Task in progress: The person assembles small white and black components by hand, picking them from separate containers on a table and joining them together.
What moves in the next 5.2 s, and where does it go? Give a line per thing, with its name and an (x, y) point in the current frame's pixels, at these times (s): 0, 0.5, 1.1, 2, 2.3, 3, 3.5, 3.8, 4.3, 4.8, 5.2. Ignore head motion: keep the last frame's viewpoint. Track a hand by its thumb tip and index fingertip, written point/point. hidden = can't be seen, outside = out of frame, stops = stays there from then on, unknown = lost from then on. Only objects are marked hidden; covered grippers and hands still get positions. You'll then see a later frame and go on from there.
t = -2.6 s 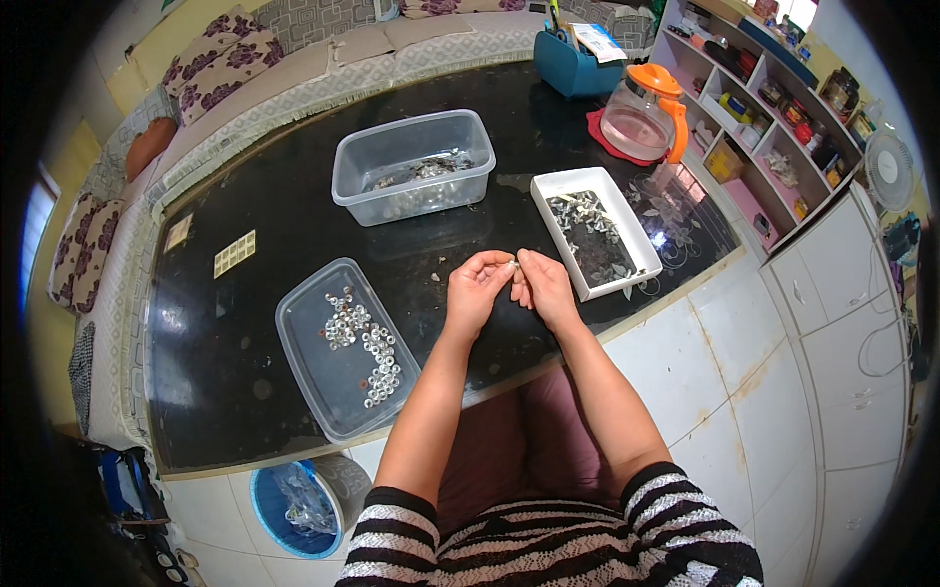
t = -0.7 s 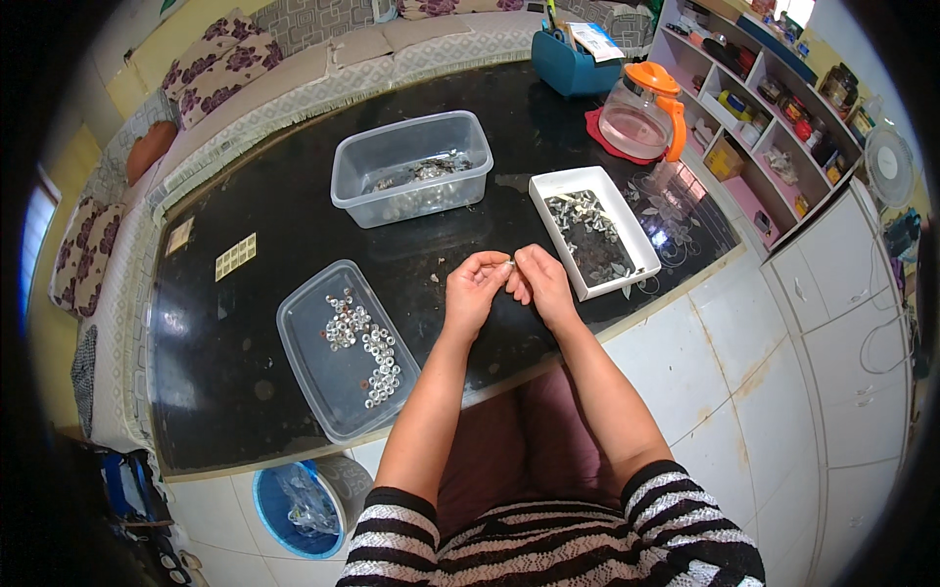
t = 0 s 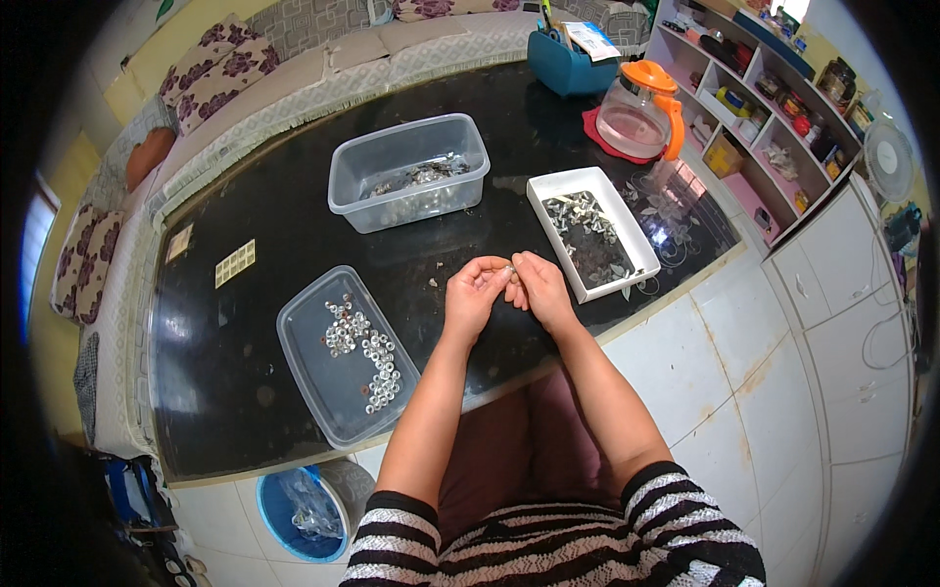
small white ring with strip: (511, 267) (510, 265) (511, 267) (507, 267) (499, 263) (498, 263) (502, 265) (500, 267) (452, 189) hidden hidden
small black and white strip: hidden hidden hidden hidden hidden hidden hidden hidden (568, 239) (574, 234) (532, 258)
left hand: (506, 269)/(507, 263) (506, 268)/(506, 263) (507, 269)/(509, 263) (507, 272)/(506, 264) (497, 267)/(498, 259) (497, 268)/(496, 259) (496, 267)/(497, 260) (497, 269)/(497, 260) (454, 200)/(450, 193) (362, 221)/(359, 212) (339, 347)/(335, 337)
right hand: (518, 255)/(514, 277) (518, 255)/(515, 279) (515, 258)/(515, 282) (513, 260)/(511, 284) (507, 262)/(505, 278) (578, 245)/(580, 242) (572, 245)/(574, 245) (574, 241)/(572, 244) (579, 241)/(576, 240) (585, 236)/(581, 233) (537, 260)/(538, 255)

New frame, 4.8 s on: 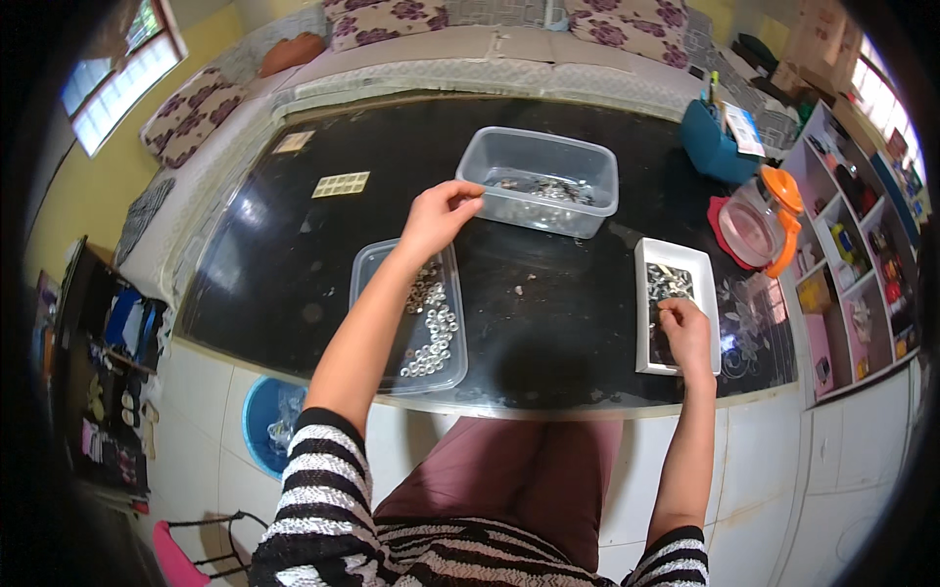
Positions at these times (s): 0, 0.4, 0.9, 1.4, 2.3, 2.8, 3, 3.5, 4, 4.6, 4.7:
small white ring: hidden hidden (441, 298) (575, 295) (578, 305) stops
small black and white strip: (658, 305) (615, 310) (568, 326) (590, 305) stops
left hand: (480, 205)/(480, 196) (405, 306)/(405, 295) (436, 307)/(437, 300) (568, 298)/(572, 291) (573, 304)/(581, 295) (575, 305)/(583, 294) (577, 308)/(584, 296) stops
right hand: (667, 312)/(665, 307) (618, 313)/(621, 310) (574, 325)/(573, 319) (598, 303)/(595, 297) (587, 306)/(588, 298) (586, 308)/(589, 300) (586, 309)/(590, 300) (590, 306)/(591, 301) (590, 303)/(587, 309) (589, 303)/(580, 320) (593, 301)/(582, 318)

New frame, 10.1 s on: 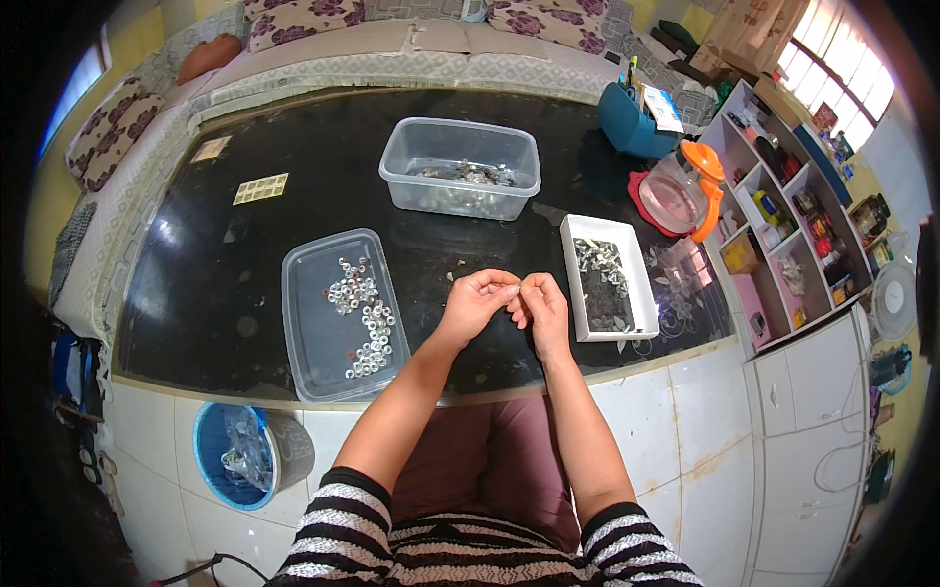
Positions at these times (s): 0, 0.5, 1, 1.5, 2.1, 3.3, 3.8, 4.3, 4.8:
small white ring: (519, 286) (520, 288) (521, 289) (520, 290) (507, 285) (495, 170) hidden hidden hidden
small black and white strip: (521, 285) (521, 286) (523, 289) (521, 289) (509, 284) (497, 170) hidden hidden hidden
left hand: (514, 289)/(518, 284) (514, 291)/(518, 286) (514, 292)/(519, 285) (517, 294)/(522, 288) (506, 288)/(507, 281) (494, 173)/(494, 166) (538, 280)/(540, 273) (536, 283)/(538, 278) (546, 285)/(548, 279)
right hand: (528, 280)/(520, 291) (527, 279)/(518, 296) (530, 279)/(521, 302) (528, 278)/(519, 306) (515, 287)/(504, 301) (529, 329)/(534, 334) (553, 327)/(553, 331) (599, 278)/(606, 277) (609, 280)/(611, 279)

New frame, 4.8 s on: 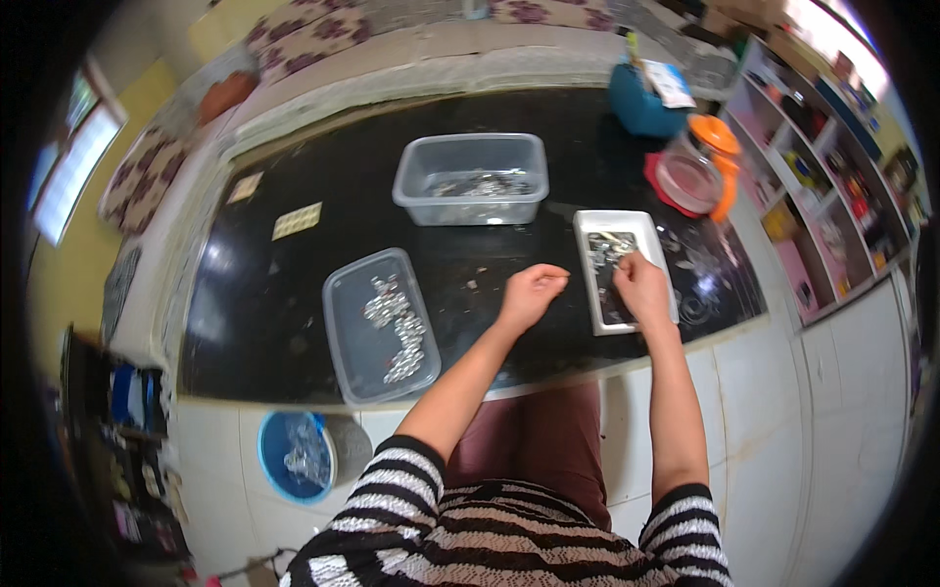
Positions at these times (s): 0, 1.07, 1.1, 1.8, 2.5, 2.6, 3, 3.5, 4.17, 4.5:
small white ring: hidden (402, 333) (402, 333) (531, 293) (529, 282) stops
small black and white strip: (617, 266) (530, 309) (531, 310) (539, 296) (534, 282) stops
left hand: (562, 281)/(564, 275) (401, 337)/(397, 331) (401, 338)/(397, 332) (530, 295)/(532, 285) (528, 286)/(531, 277) stops
right hand: (623, 269)/(626, 268) (536, 315)/(537, 310) (535, 315)/(537, 310) (543, 301)/(546, 292) (540, 282)/(536, 285) (538, 278)/(534, 283) (539, 277)/(535, 285) (542, 271)/(535, 288) (536, 279)/(535, 288) (535, 279)/(534, 292)

